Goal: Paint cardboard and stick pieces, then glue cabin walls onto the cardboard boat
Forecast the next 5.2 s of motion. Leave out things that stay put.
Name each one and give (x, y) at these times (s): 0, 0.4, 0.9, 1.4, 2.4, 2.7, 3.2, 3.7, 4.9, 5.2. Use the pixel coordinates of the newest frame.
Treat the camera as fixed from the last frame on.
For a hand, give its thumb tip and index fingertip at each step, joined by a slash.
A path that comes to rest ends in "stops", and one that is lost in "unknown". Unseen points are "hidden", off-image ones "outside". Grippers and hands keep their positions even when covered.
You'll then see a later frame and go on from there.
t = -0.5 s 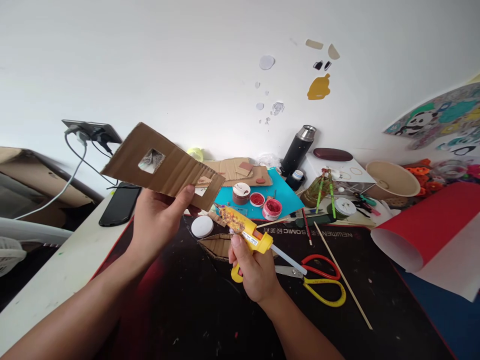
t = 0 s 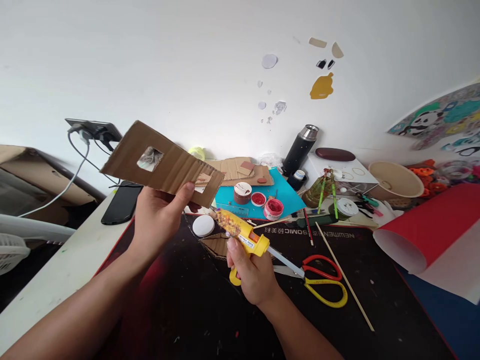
painted cardboard cabin wall with windows: (165, 166) (164, 165) (164, 165) (173, 165) (188, 191) (188, 190) (187, 188) (187, 187) (182, 186) (180, 186)
yellow hot glue gun: (241, 230) (240, 230) (241, 230) (256, 225) (224, 219) (206, 217) (203, 217) (202, 217) (199, 229) (198, 233)
left hand: (196, 182)/(193, 189) (195, 179)/(191, 183) (194, 180)/(189, 181) (198, 177)/(188, 181) (205, 192)/(194, 207) unknown
right hand: (227, 237)/(233, 267) (228, 237)/(233, 266) (230, 234)/(233, 265) (245, 227)/(231, 250) (211, 232)/(202, 264) (190, 230)/(183, 264) (185, 230)/(189, 267) (183, 227)/(193, 264) (177, 240)/(194, 274) (176, 242)/(194, 278)

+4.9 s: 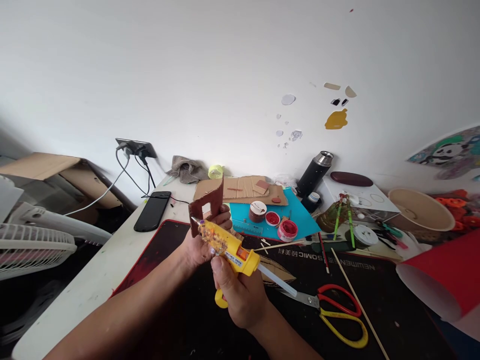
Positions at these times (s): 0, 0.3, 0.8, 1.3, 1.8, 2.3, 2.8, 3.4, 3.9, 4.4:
yellow hot glue gun: (227, 247) (226, 250) (225, 253) (225, 255) (225, 259) (225, 260) (226, 261) (224, 263) (225, 264) (233, 258)
right hand: (213, 255)/(221, 288) (212, 257)/(220, 291) (210, 260)/(221, 292) (208, 262)/(222, 293) (207, 267)/(224, 293) (207, 270)/(224, 294) (208, 272)/(224, 296) (208, 273)/(224, 297) (205, 275)/(223, 299) (218, 264)/(220, 300)

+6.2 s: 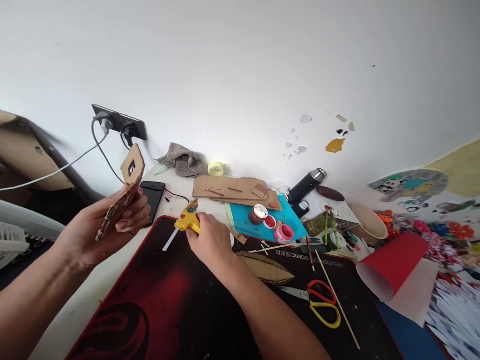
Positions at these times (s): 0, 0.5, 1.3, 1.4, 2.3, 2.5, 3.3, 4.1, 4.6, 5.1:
painted cardboard cabin wall with windows: (126, 192) (157, 201) (230, 235) (236, 237) (270, 251) (265, 256) (264, 253) (258, 247) (256, 248) (258, 254)
cardboard boat hull: (263, 267) (263, 267) (263, 267) (263, 267) (256, 267) (256, 270) (255, 263) (253, 262) (259, 265) (259, 268)
left hand: (140, 197)/(131, 197) (162, 203)/(159, 204) (237, 233)/(230, 236) (244, 236)/(234, 239) (245, 272)/(242, 254) (244, 269)/(241, 264) (244, 267)/(241, 269) (246, 261)/(242, 257) (255, 275)/(257, 268) (254, 270)/(258, 267)
right hand: (188, 229)/(195, 220) (188, 227)/(198, 220) (236, 238)/(235, 234) (239, 240)/(238, 238) (282, 248)/(276, 248) (278, 250)/(272, 248) (277, 256)/(264, 247) (263, 252)/(263, 249) (267, 253)/(263, 250) (268, 256)/(264, 254)

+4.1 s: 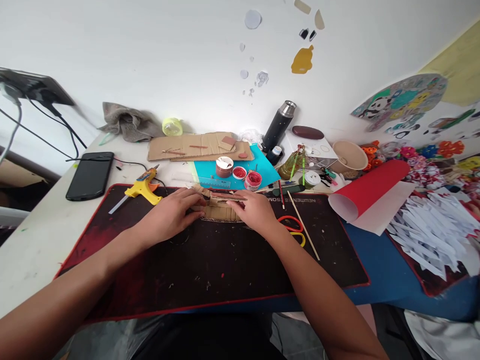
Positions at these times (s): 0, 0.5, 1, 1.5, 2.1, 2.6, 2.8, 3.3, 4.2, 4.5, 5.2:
painted cardboard cabin wall with windows: (225, 198) (223, 199) (224, 204) (223, 203) (222, 201) (222, 198) (223, 200) (222, 210) (227, 206) (228, 208) (222, 196)
cardboard boat hull: (220, 212) (229, 214) (230, 217) (229, 217) (227, 217) (227, 214) (228, 217) (202, 205) (202, 206) (202, 206) (220, 213)
left hand: (205, 210)/(204, 208) (218, 222)/(222, 216) (218, 218)/(225, 215) (218, 222)/(227, 220) (220, 223)/(229, 216) (219, 223)/(227, 215) (219, 223)/(229, 215) (216, 222)/(227, 216) (218, 224)/(228, 214) (218, 224)/(226, 216) (208, 203)/(211, 198)

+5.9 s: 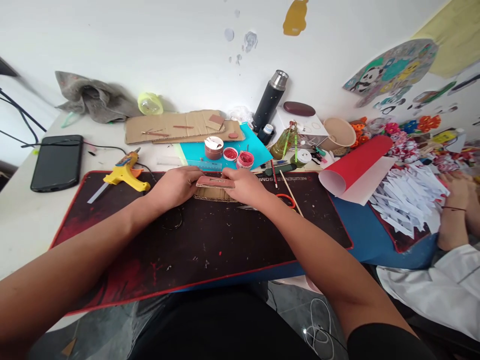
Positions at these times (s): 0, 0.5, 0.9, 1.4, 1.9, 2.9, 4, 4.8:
painted cardboard cabin wall with windows: (215, 181) (211, 178) (215, 178) (214, 181) (221, 175) (222, 175) (217, 203) (223, 141)
cardboard boat hull: (215, 194) (215, 194) (215, 194) (215, 194) (215, 194) (218, 194) (265, 226) (230, 174)
left hand: (201, 180)/(204, 185) (203, 179)/(206, 182) (205, 180)/(205, 181) (206, 180)/(208, 181) (208, 182)/(206, 182) (212, 202)/(209, 181) (218, 199)/(233, 178) (219, 182)/(214, 172)
right hand: (226, 183)/(223, 184) (223, 184)/(223, 180) (223, 184)/(223, 177) (226, 185)/(226, 180) (232, 186)/(234, 180) (230, 187)/(238, 192) (242, 174)/(218, 200) (243, 164)/(231, 162)

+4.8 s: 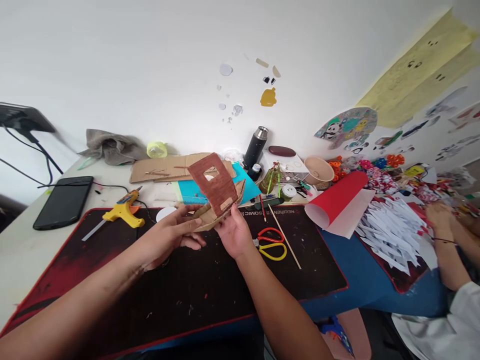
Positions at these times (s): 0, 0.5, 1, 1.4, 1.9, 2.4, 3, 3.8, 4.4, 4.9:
painted cardboard cabin wall with windows: (214, 182) (205, 185) (214, 197) (215, 199) (212, 197) (212, 196) (210, 194) (216, 193) (215, 197) (211, 201)
cardboard boat hull: (210, 215) (197, 211) (197, 223) (197, 226) (201, 225) (200, 224) (198, 222) (198, 209) (195, 216) (200, 220)
left hand: (208, 218)/(205, 208) (186, 208)/(184, 208) (192, 220)/(193, 216) (193, 221)/(194, 216) (190, 218)/(189, 218) (190, 217)/(190, 217) (190, 220)/(190, 215) (187, 207)/(188, 204) (189, 213)/(188, 211) (196, 225)/(202, 210)
right hand: (230, 201)/(221, 198) (233, 209)/(232, 208) (227, 213)/(225, 211) (226, 216)/(225, 218) (223, 213)/(223, 216) (222, 211)/(222, 215) (224, 211)/(223, 212) (236, 201)/(229, 202) (220, 221)/(221, 211) (217, 225)/(221, 223)

